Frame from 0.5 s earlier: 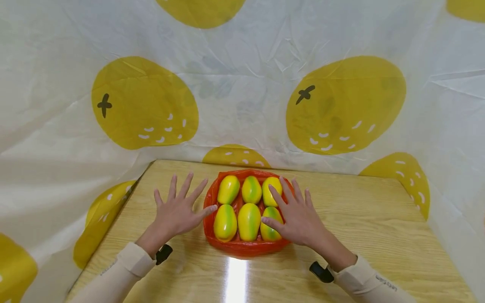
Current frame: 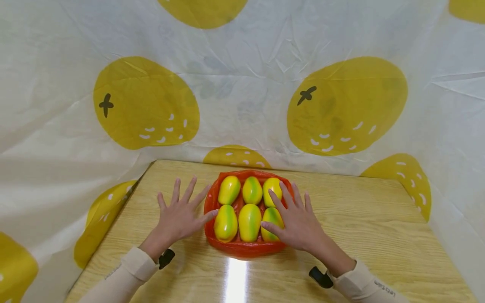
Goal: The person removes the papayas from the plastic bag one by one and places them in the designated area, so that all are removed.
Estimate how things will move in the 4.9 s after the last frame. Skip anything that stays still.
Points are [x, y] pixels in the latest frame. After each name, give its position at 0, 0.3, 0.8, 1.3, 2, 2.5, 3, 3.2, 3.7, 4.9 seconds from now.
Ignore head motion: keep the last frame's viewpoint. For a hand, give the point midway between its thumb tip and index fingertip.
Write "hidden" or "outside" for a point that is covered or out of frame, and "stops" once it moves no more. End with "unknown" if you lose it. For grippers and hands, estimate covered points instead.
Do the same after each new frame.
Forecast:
left hand: [217, 200] [217, 204] [217, 210] [217, 213] [217, 213] [217, 214] [218, 214] [218, 216] stops

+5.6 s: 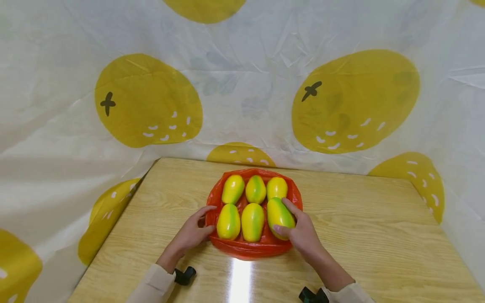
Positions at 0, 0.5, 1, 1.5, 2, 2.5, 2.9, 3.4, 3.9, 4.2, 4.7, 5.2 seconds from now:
yellow-green papaya: [281, 219] [286, 218] [288, 216] [296, 214] [302, 213] [308, 211] [314, 208] [320, 206] [327, 205] [330, 205] [336, 206] [342, 205]
right hand: [284, 213] [288, 211] [291, 211] [298, 209] [305, 208] [312, 206] [317, 204] [325, 200] [331, 200] [333, 200] [341, 201] [347, 200]

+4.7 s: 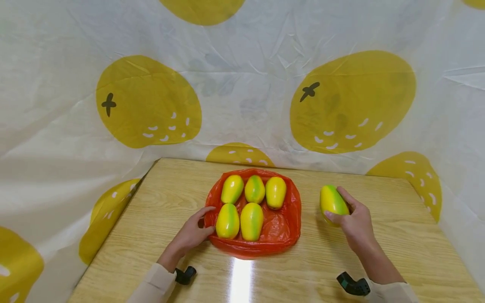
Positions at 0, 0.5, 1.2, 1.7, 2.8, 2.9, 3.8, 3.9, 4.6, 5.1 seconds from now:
yellow-green papaya: [334, 205] [340, 204] [348, 201] [354, 198] [366, 197] [366, 197] [372, 197] [373, 198] [378, 198] [381, 197]
right hand: [339, 200] [344, 199] [354, 196] [359, 193] [371, 191] [372, 192] [377, 191] [379, 192] [382, 192] [384, 191]

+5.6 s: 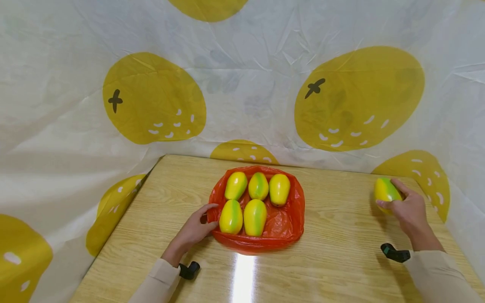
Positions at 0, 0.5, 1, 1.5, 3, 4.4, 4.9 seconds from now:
yellow-green papaya: [388, 195] [392, 196] [395, 197] [397, 198] stops
right hand: [391, 188] [395, 189] [400, 191] stops

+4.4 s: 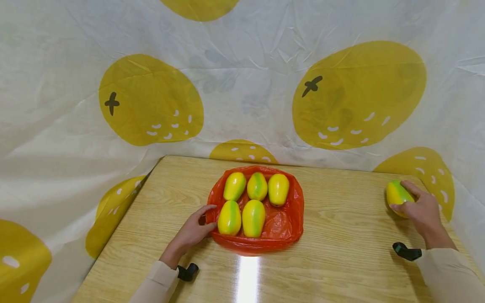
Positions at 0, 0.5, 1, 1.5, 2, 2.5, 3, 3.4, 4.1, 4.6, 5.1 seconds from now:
right hand: [406, 193] [404, 193] [404, 193] [408, 192] [406, 190] [392, 191] [375, 190] [361, 196] [339, 202] [326, 204] [316, 207]

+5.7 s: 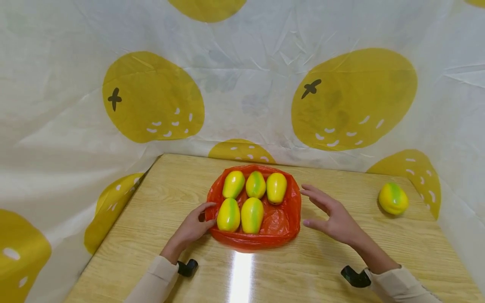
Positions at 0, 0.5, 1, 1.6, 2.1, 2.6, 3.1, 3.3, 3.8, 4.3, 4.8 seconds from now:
right hand: [306, 207] [298, 210] [290, 213] [282, 214] [275, 216] [270, 215] [266, 211] [263, 212] [257, 210] stops

